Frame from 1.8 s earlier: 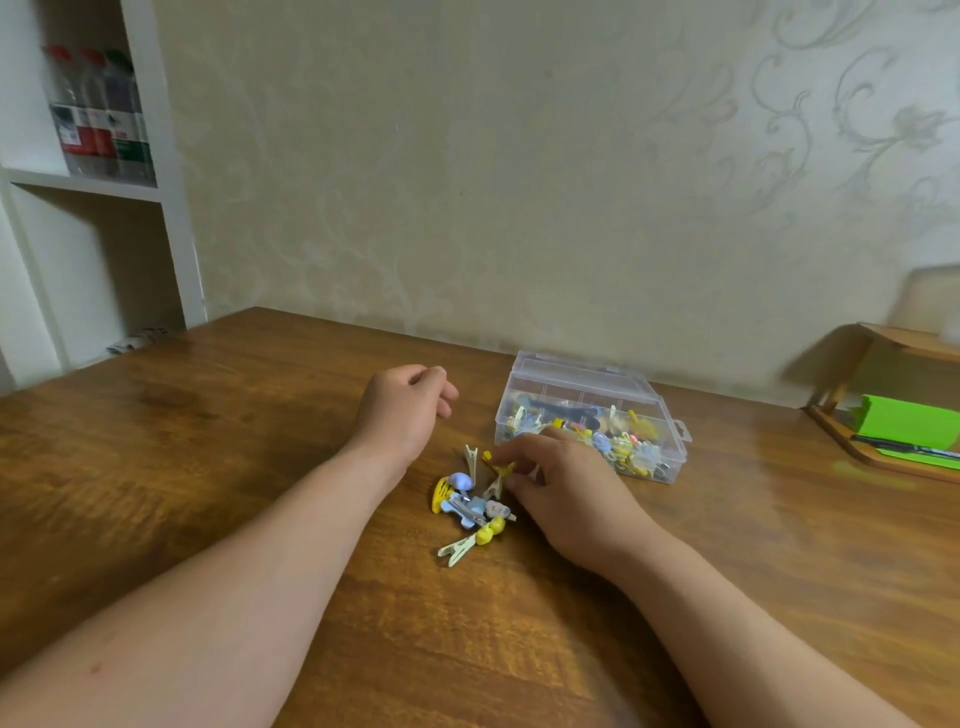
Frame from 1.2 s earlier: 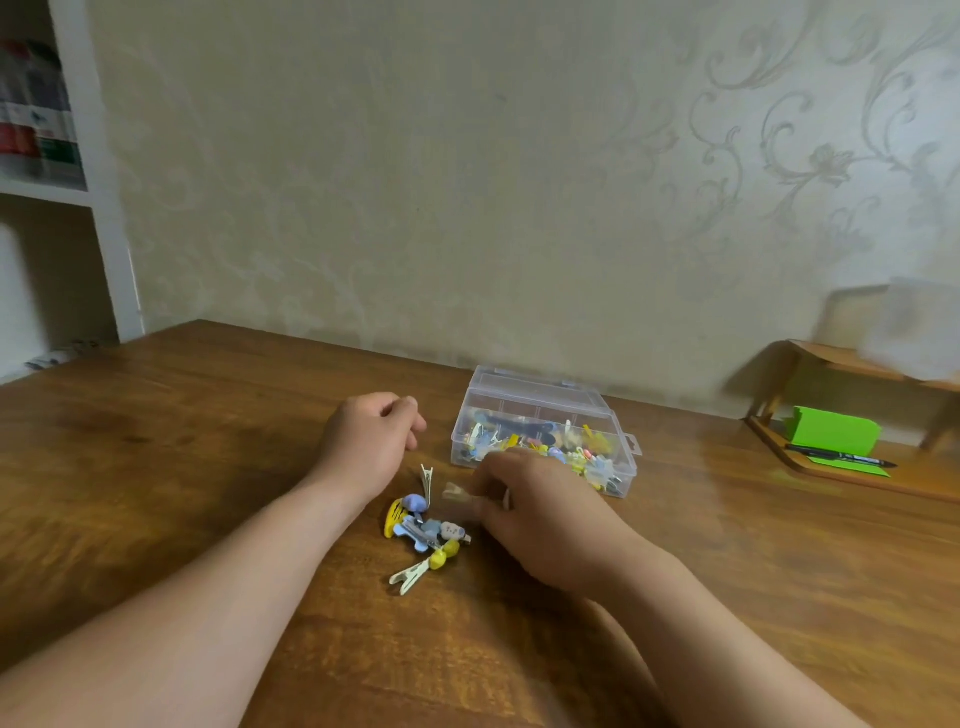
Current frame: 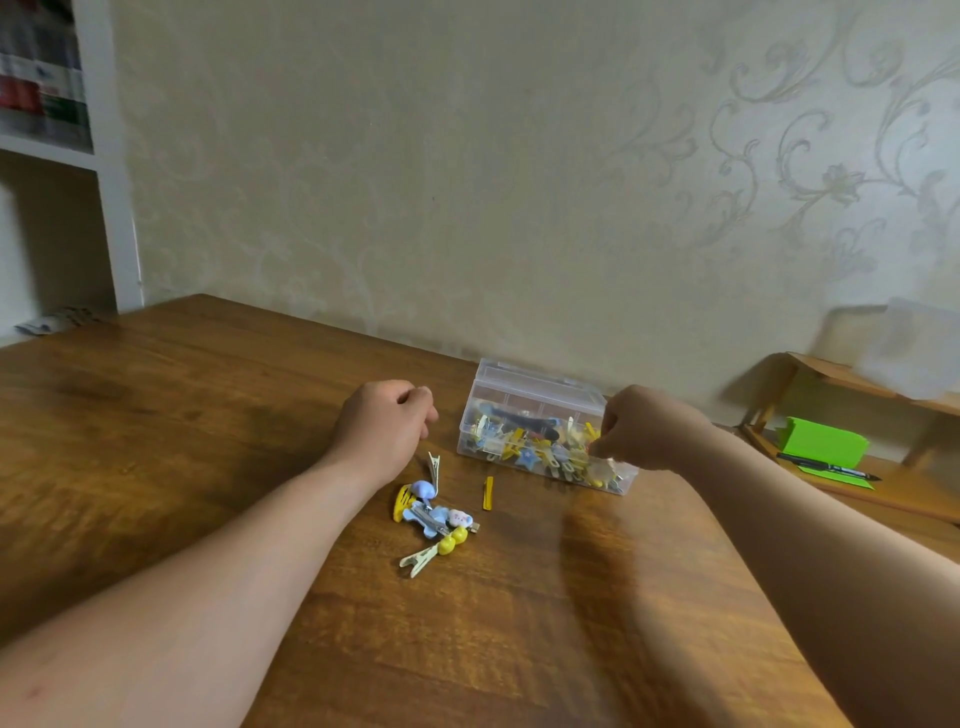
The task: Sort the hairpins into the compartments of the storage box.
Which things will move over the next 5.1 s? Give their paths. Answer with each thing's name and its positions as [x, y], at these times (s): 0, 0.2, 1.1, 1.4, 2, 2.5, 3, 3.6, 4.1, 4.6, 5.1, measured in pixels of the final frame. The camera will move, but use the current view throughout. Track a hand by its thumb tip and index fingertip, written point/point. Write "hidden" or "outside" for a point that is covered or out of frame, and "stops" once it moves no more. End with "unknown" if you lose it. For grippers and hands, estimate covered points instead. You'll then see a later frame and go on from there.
gray and pink character hair clip: [462, 521] [462, 521] [462, 521] [456, 520] [472, 520] [606, 399] [562, 382] [574, 419] [577, 424] hidden hidden
right hand: [594, 450]/[611, 448] [592, 420]/[606, 427] [485, 477]/[479, 479] [459, 501]/[464, 506] [483, 517]/[487, 514] [608, 414]/[601, 395] [561, 385]/[574, 383] [573, 412]/[578, 410] [577, 409]/[588, 415] [497, 451]/[494, 458] [485, 482]/[485, 464]

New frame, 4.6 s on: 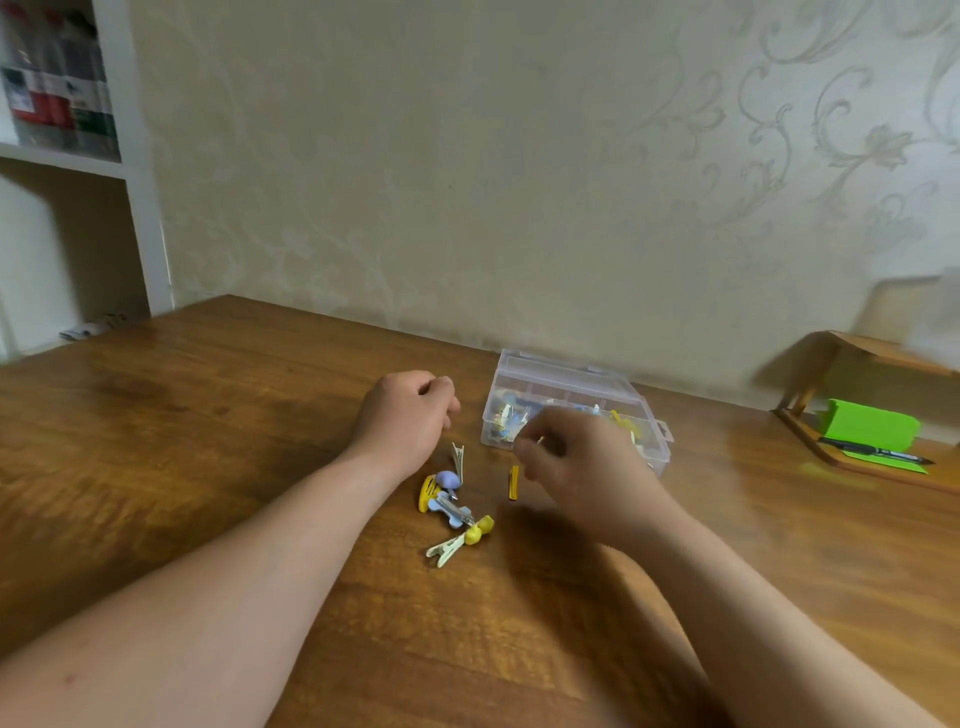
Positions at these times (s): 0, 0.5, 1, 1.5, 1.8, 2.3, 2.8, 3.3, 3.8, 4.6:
straight yellow hairpin: [513, 482] [511, 473] [501, 459] [638, 388] [636, 406] hidden hidden hidden hidden hidden
cream alligator hair clip: [458, 461] [458, 461] [458, 461] [458, 461] [458, 461] [458, 461] [458, 461] [460, 452] [482, 472] [583, 419]
right hand: [521, 440]/[519, 446] [511, 472]/[509, 454] [506, 463]/[495, 442] [639, 371]/[641, 367] [633, 389]/[633, 386] [635, 402]/[631, 406] [548, 380]/[542, 387] [485, 460]/[455, 470] [499, 466]/[493, 462] [586, 430]/[605, 442]

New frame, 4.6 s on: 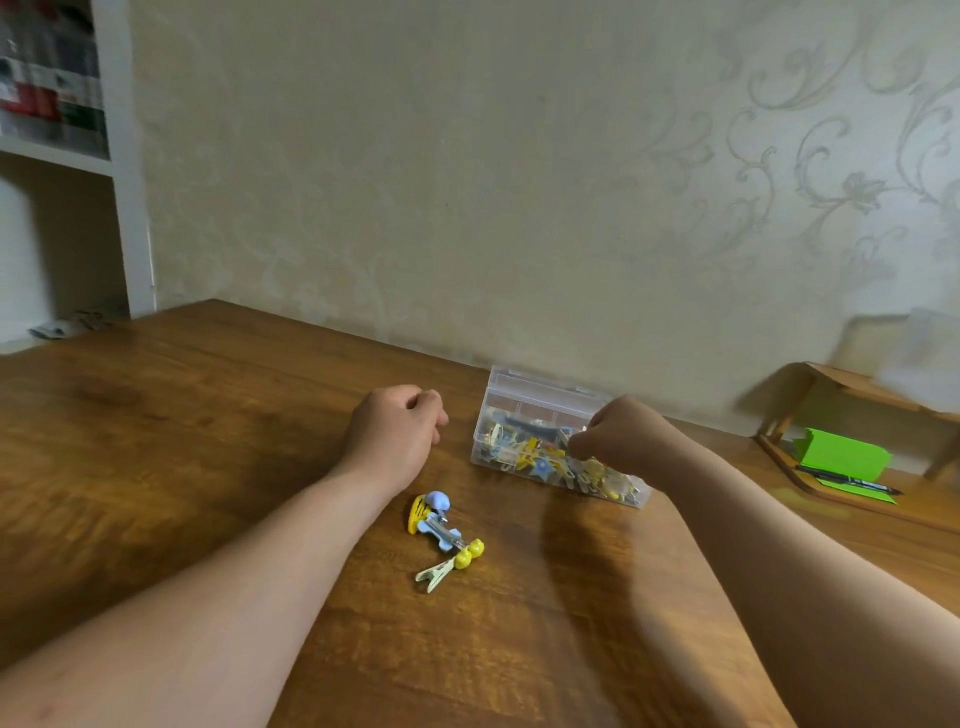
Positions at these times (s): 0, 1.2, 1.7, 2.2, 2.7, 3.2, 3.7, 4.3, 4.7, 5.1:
round lavender-blue hair clip: [438, 501] [438, 501] [475, 489] [593, 434] [574, 448] [578, 454] stops
light blue scalloped hair clip: [441, 531] [441, 531] [441, 531] [441, 531] [441, 531] [441, 531] [437, 532] [442, 513] [548, 417] [594, 416]
right hand: [574, 452]/[593, 465] [455, 489]/[454, 484] [475, 481]/[470, 480] [597, 431]/[609, 439] [573, 443]/[596, 457] [557, 395]/[549, 428] [428, 507]/[435, 508] [446, 500]/[441, 480] [551, 418]/[541, 414] [592, 397]/[596, 396]

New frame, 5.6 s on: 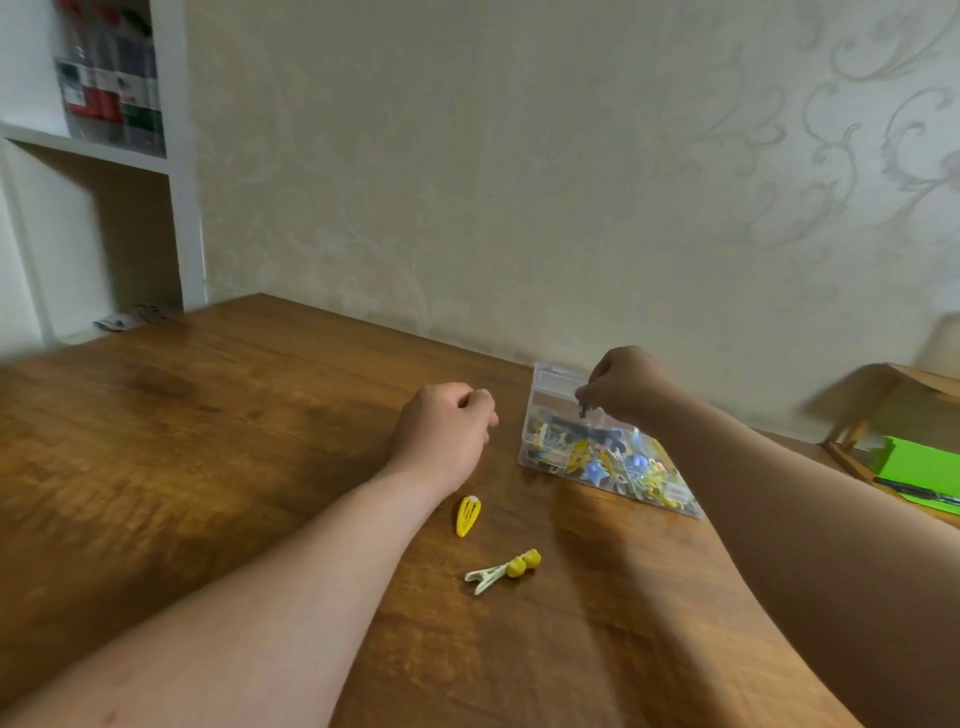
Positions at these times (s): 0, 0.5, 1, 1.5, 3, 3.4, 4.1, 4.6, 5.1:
light blue scalloped hair clip: [583, 404] [571, 414] stops
cream clip with two yellow balls: [504, 570] [504, 570] [504, 570] [504, 570] [664, 444] hidden hidden hidden hidden
yellow snap hair clip: [468, 515] [468, 515] [468, 515] [468, 515] [468, 515] [468, 515] [463, 513] [493, 523] [655, 386]
right hand: [582, 400]/[592, 398] [572, 407]/[571, 401] [607, 373]/[601, 358] [509, 592]/[500, 555] [674, 436]/[694, 445] [673, 407]/[682, 425] [473, 514]/[449, 492] [499, 527]/[509, 526] [654, 390]/[659, 377]

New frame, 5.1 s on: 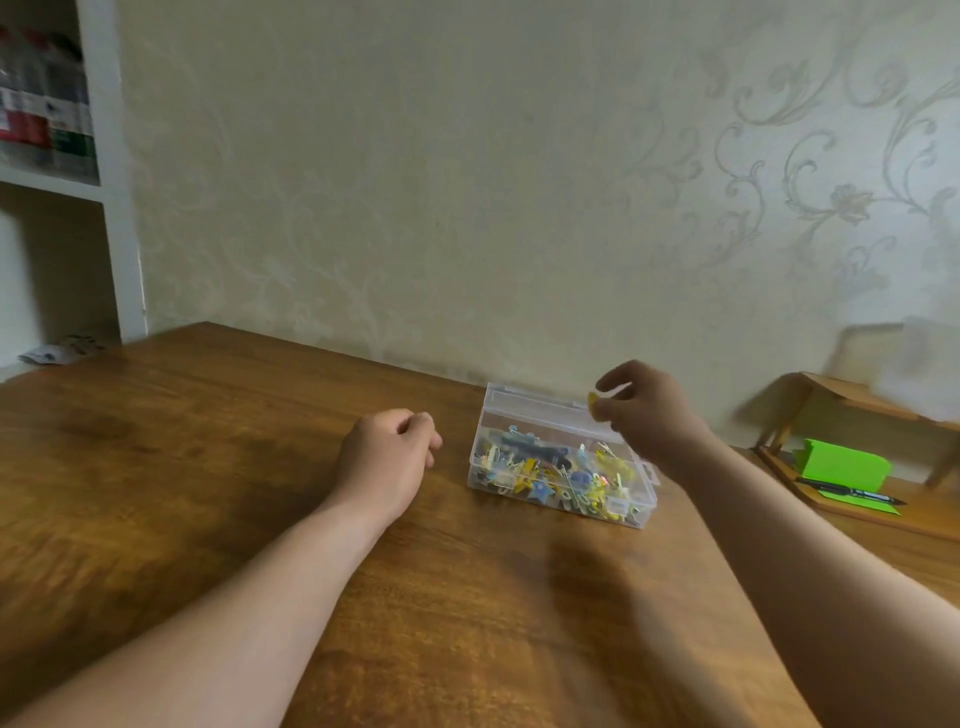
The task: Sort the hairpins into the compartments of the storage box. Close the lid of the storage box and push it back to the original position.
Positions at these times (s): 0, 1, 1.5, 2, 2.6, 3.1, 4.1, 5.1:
clear plastic storage box with lid: [559, 462] [559, 462] [559, 462] [558, 461] [566, 471] [567, 471] [552, 456] [347, 357]
left hand: [420, 411]/[439, 446] [421, 411]/[438, 444] [460, 399]/[464, 413] [481, 402]/[482, 403] [497, 412]/[501, 411] [506, 415]/[498, 431] [512, 477]/[515, 435] [310, 365]/[322, 340]
right hand: [594, 408]/[599, 395] [634, 406]/[633, 415] [641, 430]/[632, 450] [626, 445]/[620, 438] [640, 442]/[634, 446] [638, 458]/[630, 438] [594, 501]/[590, 452] [366, 374]/[384, 354]

